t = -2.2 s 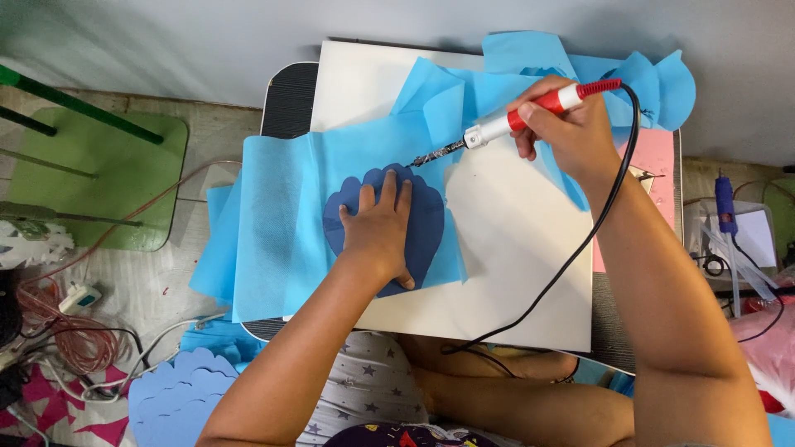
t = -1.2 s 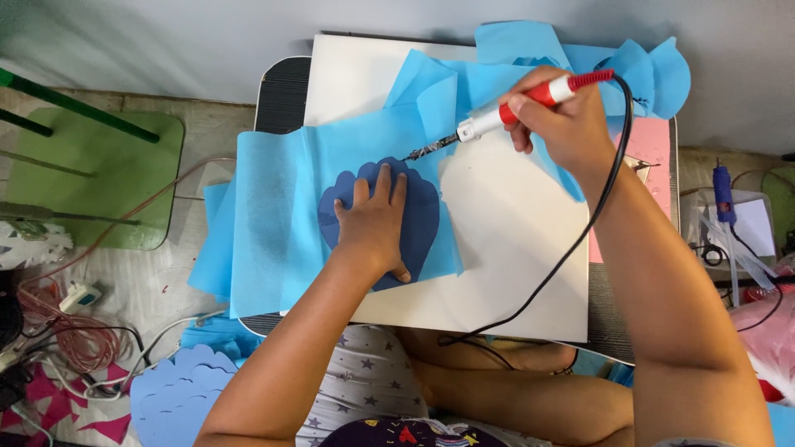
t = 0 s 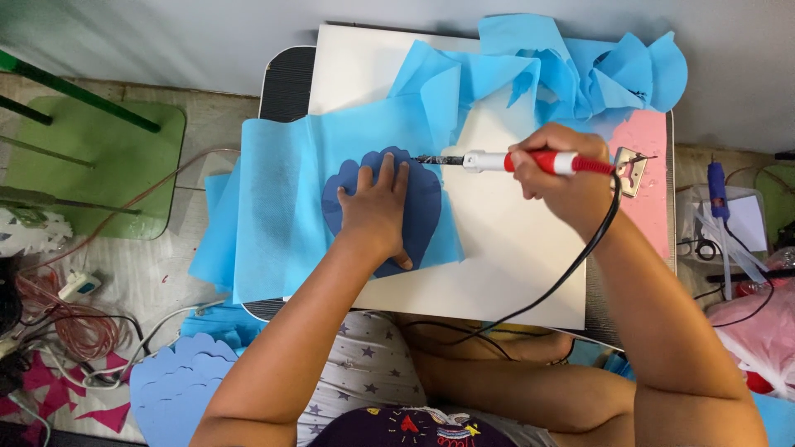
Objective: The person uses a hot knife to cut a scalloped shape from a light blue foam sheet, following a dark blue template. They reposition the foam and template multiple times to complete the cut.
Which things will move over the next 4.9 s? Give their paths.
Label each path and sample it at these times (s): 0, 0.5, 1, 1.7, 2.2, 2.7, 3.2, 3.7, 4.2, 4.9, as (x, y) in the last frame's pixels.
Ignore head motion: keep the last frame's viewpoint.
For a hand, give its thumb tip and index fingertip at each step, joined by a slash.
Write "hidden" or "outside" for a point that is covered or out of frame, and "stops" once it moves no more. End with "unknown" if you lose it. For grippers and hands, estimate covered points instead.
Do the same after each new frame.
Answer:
red and white corded hot knife: (506, 163) (499, 97) (511, 103) (514, 174) (520, 166) outside (385, 25) (361, 33) stops
right hand: (515, 157)/(517, 159) (505, 88)/(505, 92) (512, 92)/(521, 100) (519, 170)/(521, 171) (529, 163)/(530, 160) outside outside (348, 7)/(352, 18) (349, 9)/(351, 17) (348, 10)/(358, 20)

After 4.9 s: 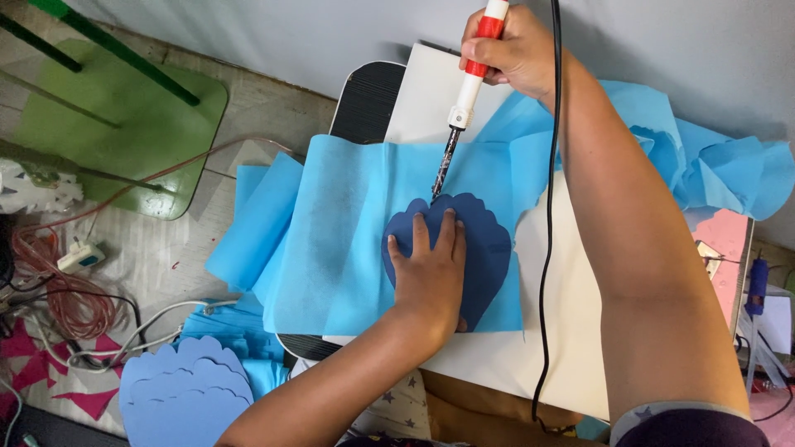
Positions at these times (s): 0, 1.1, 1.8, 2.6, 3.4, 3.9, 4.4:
red and white corded hot knife: (473, 78) (516, 86) (559, 120) (522, 84) (454, 87) (443, 79) (459, 76)
right hand: (462, 51)/(468, 62) (518, 54)/(522, 66) (575, 90)/(576, 104) (537, 47)/(540, 57) (443, 59)/(452, 66) (430, 59)/(433, 60) (453, 50)/(452, 53)

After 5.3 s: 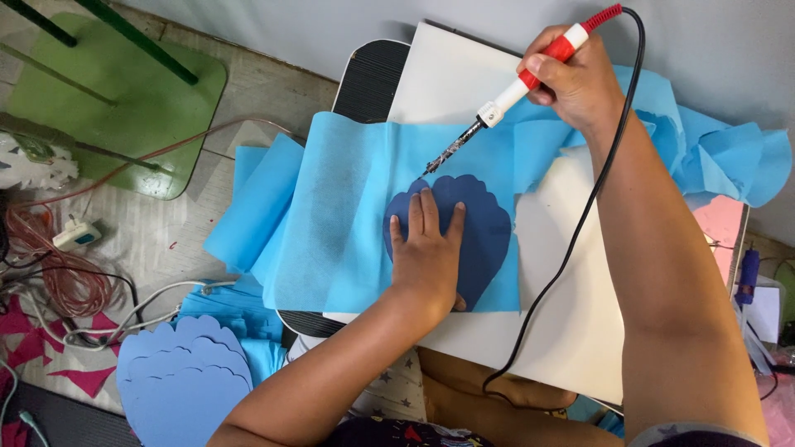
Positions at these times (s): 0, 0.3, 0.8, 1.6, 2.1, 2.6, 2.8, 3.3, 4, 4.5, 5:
red and white corded hot knife: (519, 88) (533, 103) (552, 149) (549, 211) (553, 200) (742, 350) (650, 436) (511, 444) (496, 412) (501, 418) (499, 419)
left hand: (461, 311)/(459, 205) (461, 310)/(461, 205) (463, 302)/(452, 202) (462, 303)/(446, 207) (470, 300)/(449, 204) (438, 250)/(454, 193) (440, 264)/(447, 208) (440, 238)/(446, 220) (436, 245)/(447, 230) (444, 248)/(451, 233) (459, 261)/(455, 230)
right hand: (526, 61)/(524, 72) (541, 76)/(543, 86) (565, 130)/(578, 139) (557, 194)/(570, 212) (564, 185)/(579, 202) outside/(784, 367) outside outside (493, 417)/(501, 415) (492, 423)/(502, 427) (488, 429)/(498, 432)

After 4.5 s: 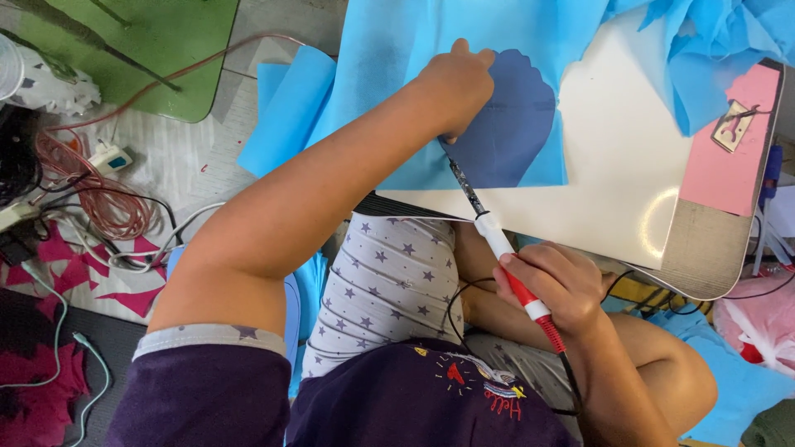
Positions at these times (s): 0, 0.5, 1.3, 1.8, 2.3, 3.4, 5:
red and white corded hot knife: (504, 253) (503, 255) (516, 258) (518, 258) (525, 261) (542, 268) (537, 267)
left hand: (443, 135)/(449, 117) (459, 147)/(454, 114) (456, 132)/(467, 93) (469, 155)/(471, 83) (469, 160)/(469, 85) (470, 160)/(470, 79) (447, 131)/(458, 97)
right hand: (496, 261)/(506, 259) (492, 268)/(503, 264) (505, 273)/(516, 266) (506, 274)/(519, 266) (515, 272)/(525, 266) (537, 280)/(546, 277) (532, 277)/(546, 272)

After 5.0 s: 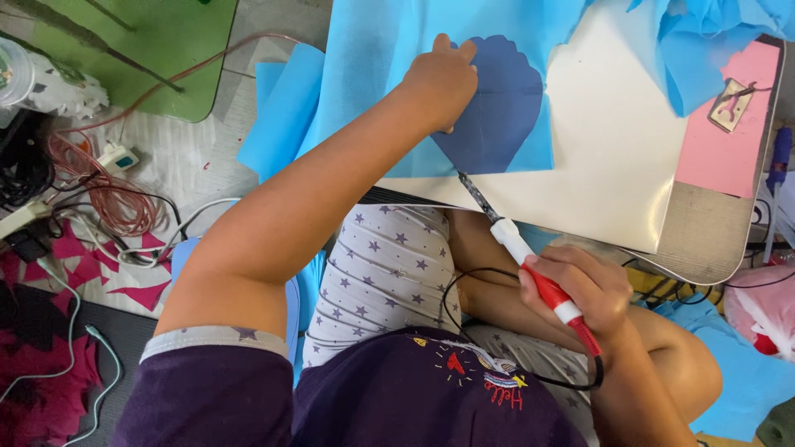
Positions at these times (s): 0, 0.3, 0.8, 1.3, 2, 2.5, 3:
red and white corded hot knife: (524, 257) (555, 267) (531, 91) outside (310, 12) (312, 28) (312, 33)
left hand: (441, 127)/(450, 93) (438, 110)/(456, 78) (444, 138)/(450, 82) (460, 148)/(457, 112) (460, 156)/(451, 123) (468, 153)/(451, 124) (467, 157)/(454, 125)
right hand: (521, 268)/(533, 262) (559, 282)/(572, 273) unknown

